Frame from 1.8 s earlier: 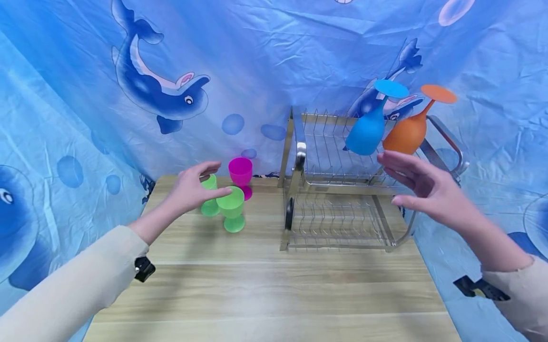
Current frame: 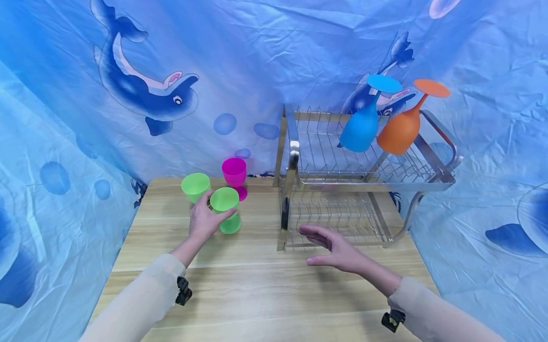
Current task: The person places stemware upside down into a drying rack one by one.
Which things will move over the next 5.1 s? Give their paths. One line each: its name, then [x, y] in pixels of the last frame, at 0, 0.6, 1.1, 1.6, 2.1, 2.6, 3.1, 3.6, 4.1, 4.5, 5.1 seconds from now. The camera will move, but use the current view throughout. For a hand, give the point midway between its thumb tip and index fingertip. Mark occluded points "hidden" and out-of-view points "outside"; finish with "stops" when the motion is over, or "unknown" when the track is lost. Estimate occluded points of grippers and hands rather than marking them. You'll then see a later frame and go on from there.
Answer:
green plastic goblet: [226, 208] [222, 212] [225, 213] [225, 213] [229, 210] [231, 210] [233, 218] [237, 228] [240, 229] [235, 228] [227, 216]
left hand: [219, 201] [209, 202] [207, 205] [208, 205] [210, 203] [212, 204] [217, 213] [219, 232] [217, 234] [211, 231] [198, 225]
right hand: [299, 245] [271, 245] [244, 231] [240, 224] [238, 220] [240, 222] [244, 228] [249, 231] [251, 231] [247, 225] [244, 237]

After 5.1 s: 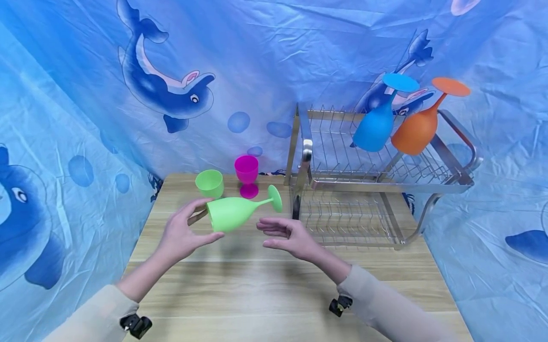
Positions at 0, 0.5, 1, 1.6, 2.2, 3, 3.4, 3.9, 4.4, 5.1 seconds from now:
green plastic goblet: [240, 212] [243, 216] [244, 220] [244, 221] [242, 222] [245, 222] [252, 224] [293, 211] [349, 162] [357, 118]
left hand: [212, 220] [213, 224] [214, 227] [215, 227] [214, 228] [216, 225] [212, 196] [266, 163] [297, 160] [304, 162]
right hand: [256, 233] [251, 220] [243, 214] [241, 217] [240, 219] [243, 220] [250, 221] [292, 207] [348, 158] [353, 115]

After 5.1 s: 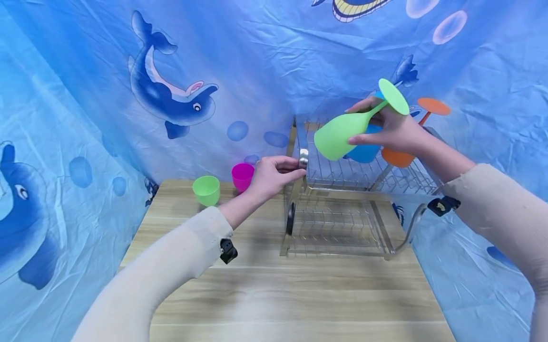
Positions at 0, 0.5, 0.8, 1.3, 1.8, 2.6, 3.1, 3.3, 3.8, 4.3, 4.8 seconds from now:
green plastic goblet: [349, 129] [340, 132] [335, 132] stops
right hand: [345, 126] [335, 128] [331, 130] [325, 130] [329, 124] [371, 147] [374, 179] [368, 195] [334, 223] [314, 234] [311, 240]

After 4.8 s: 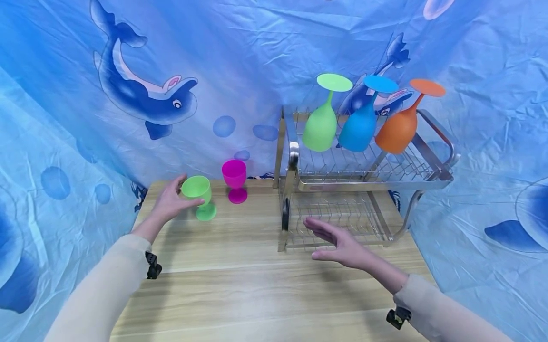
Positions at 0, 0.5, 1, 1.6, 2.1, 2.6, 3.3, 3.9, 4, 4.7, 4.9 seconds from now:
green plastic goblet: [200, 196] [199, 196] [202, 198] [222, 206] [228, 214] [227, 212] [232, 214] [245, 229] stops
left hand: [186, 187] [188, 187] [191, 189] [208, 199] [213, 208] [210, 205] [214, 208] [226, 228] stops
right hand: [305, 238] [304, 239] [287, 242] [255, 228] [243, 222] [240, 220] [245, 223] [257, 234] [260, 233] [263, 226] [261, 226]

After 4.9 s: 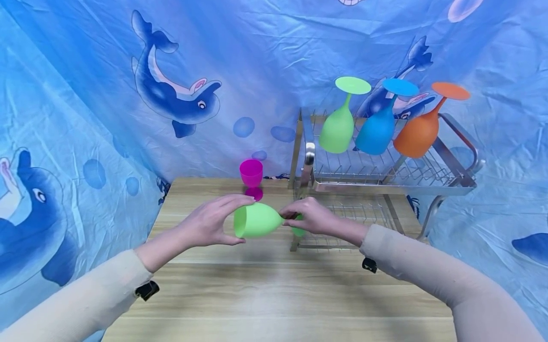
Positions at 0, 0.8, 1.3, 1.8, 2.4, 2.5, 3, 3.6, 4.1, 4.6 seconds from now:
green plastic goblet: [263, 220] [252, 211] [260, 215] [261, 221] [263, 222] [263, 223] [264, 223] [268, 224] [288, 224] [344, 205]
left hand: [243, 226] [227, 219] [233, 224] [234, 226] [238, 228] [237, 228] [240, 229] [240, 228] [248, 196] [297, 169]
right hand: [276, 223] [273, 229] [265, 223] [261, 218] [261, 220] [261, 220] [260, 221] [263, 222] [284, 223] [340, 205]

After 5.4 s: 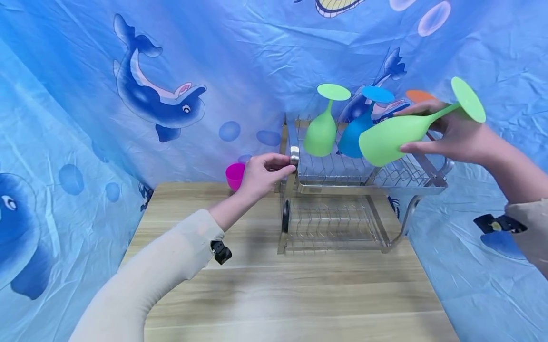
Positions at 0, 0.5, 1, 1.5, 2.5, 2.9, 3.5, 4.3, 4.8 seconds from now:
green plastic goblet: [407, 133] [414, 136] [411, 145] [412, 151] stops
left hand: [288, 165] [287, 164] [287, 164] [287, 164] [287, 165] [287, 165] [245, 160] [229, 169] [231, 173]
right hand: [399, 132] [409, 135] [404, 143] [405, 150] [413, 148] [429, 154] [416, 206] [339, 241] [317, 247]

